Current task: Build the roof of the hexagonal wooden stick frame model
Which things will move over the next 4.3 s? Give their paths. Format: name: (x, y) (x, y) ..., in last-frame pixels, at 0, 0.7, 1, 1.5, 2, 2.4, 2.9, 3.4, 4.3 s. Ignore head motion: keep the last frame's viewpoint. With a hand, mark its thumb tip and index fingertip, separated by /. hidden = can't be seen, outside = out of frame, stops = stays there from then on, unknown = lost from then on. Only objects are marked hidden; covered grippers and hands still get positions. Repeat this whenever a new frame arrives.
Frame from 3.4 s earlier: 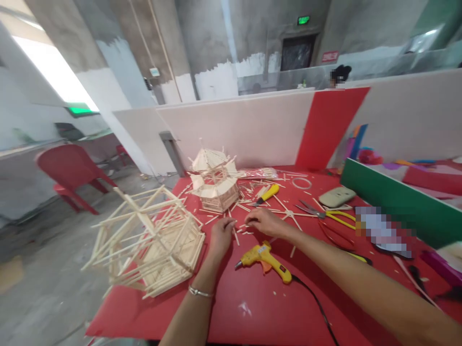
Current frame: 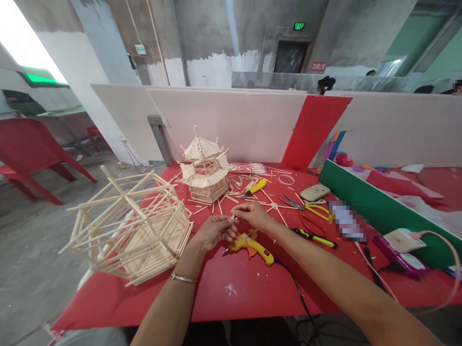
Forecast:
black and yellow snips: (310, 236) (301, 239) (303, 241) (307, 241) (307, 241) (307, 241) (307, 241) (307, 241) (297, 242)
short wooden stick: (233, 218) (234, 219) (235, 220) (234, 221) (233, 222) (233, 223) (234, 222) (231, 217) (243, 210)
left hand: (237, 221)/(236, 224) (234, 219)/(232, 222) (235, 218)/(233, 222) (234, 219)/(234, 222) (236, 224)/(236, 229) (236, 226)/(237, 229) (236, 226)/(237, 230) (234, 221)/(231, 228) (249, 213)/(244, 221)
right hand: (231, 212)/(230, 215) (321, 256)/(310, 233) (291, 244)/(283, 230) (241, 208)/(236, 209) (236, 219)/(234, 223) (235, 219)/(233, 223) (235, 219)/(232, 224) (292, 227)/(286, 217) (291, 254)/(276, 239)

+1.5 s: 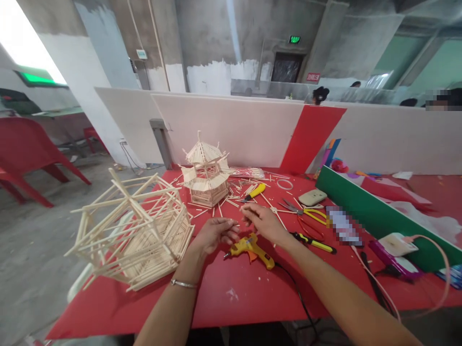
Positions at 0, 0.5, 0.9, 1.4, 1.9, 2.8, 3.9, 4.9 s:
black and yellow snips: (307, 241) (307, 241) (307, 241) (307, 241) (307, 241) (297, 244) (280, 237) (278, 235)
short wooden stick: (236, 225) (235, 226) (235, 226) (236, 226) (233, 220) (246, 213) (239, 204) (254, 225)
left hand: (236, 222)/(236, 225) (237, 228)/(238, 233) (238, 229)/(239, 232) (238, 230)/(239, 234) (236, 225)/(233, 231) (252, 217)/(247, 224) (239, 219)/(243, 228) (256, 230)/(251, 233)
right hand: (243, 212)/(238, 213) (238, 223)/(236, 227) (237, 223)/(235, 227) (237, 223)/(234, 228) (292, 231)/(286, 222) (293, 257)/(277, 243) (262, 257)/(260, 244) (275, 254)/(261, 226)

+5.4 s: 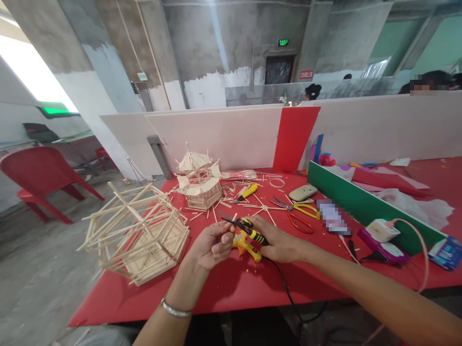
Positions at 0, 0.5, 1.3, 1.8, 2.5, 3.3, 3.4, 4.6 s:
black and yellow snips: (248, 229) (248, 229) (250, 232) (247, 231) (239, 238) (305, 255) stops
short wooden stick: (232, 222) (234, 222) (238, 228) (235, 230) (224, 224) (235, 224) (227, 226) (222, 209)
left hand: (233, 228)/(232, 232) (234, 228)/(233, 233) (237, 237)/(235, 243) (233, 236)/(232, 238) (224, 230)/(226, 229) (231, 228)/(233, 235) (227, 229)/(229, 235) (226, 208)/(225, 213)
right hand: (257, 248)/(242, 225) (261, 247)/(246, 222) (263, 248)/(247, 226) (259, 245)/(247, 222) (253, 258)/(240, 231) (254, 232)/(244, 220) (235, 230)/(229, 226) (227, 210)/(223, 205)

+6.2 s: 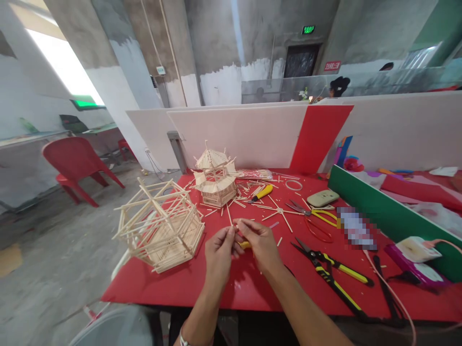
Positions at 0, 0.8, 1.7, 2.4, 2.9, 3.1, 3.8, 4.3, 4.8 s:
yellow hot glue gun: (245, 245) (245, 245) (245, 245) (245, 245) (245, 245) (248, 245) (253, 245) (199, 194) (193, 191)
short wooden stick: (235, 226) (214, 243) (221, 245) (221, 240) (218, 251) (226, 252) (147, 222) (157, 215) (158, 215)
left hand: (236, 228)/(239, 233) (211, 247)/(214, 245) (225, 245)/(226, 246) (223, 243)/(226, 247) (220, 247)/(222, 261) (224, 257)/(223, 260) (149, 228)/(150, 223) (156, 213)/(158, 212) (158, 214)/(161, 214)
right hand: (240, 221)/(235, 221) (218, 239)/(214, 241) (220, 240)/(223, 244) (220, 234)/(223, 239) (214, 247)/(221, 252) (231, 237)/(227, 242) (257, 253)/(259, 251) (203, 207)/(213, 197) (203, 202)/(208, 193)

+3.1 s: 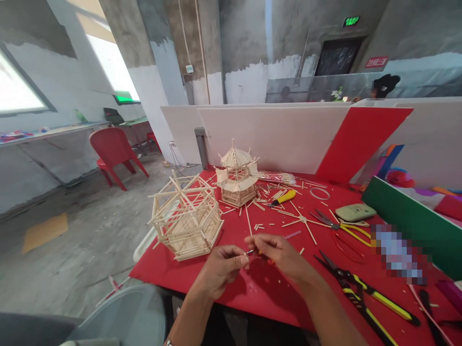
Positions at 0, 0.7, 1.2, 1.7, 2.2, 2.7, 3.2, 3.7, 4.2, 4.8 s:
yellow hot glue gun: (277, 246) (272, 250) (226, 190) (222, 187) (224, 187) (226, 189) (229, 190) (253, 221) (258, 233) (265, 251)
short wooden stick: (249, 252) (181, 211) (187, 206) stops
left hand: (249, 257)/(245, 259) (183, 216)/(182, 212) (187, 204)/(188, 203) (189, 205)/(190, 205) (191, 205)/(192, 205) (192, 205)/(193, 205) stops
right hand: (255, 238)/(249, 242) (277, 258)/(278, 257) (230, 204)/(239, 194) (229, 198)/(234, 191) (231, 199)/(235, 192) (228, 200)/(236, 191) (232, 203)/(238, 196) (253, 233)/(258, 232) unknown

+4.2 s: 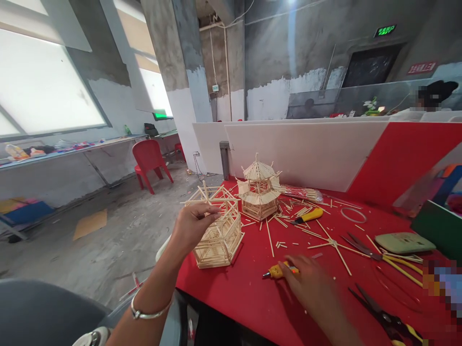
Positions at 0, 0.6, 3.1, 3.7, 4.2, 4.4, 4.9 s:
yellow hot glue gun: (281, 249) (288, 271) stops

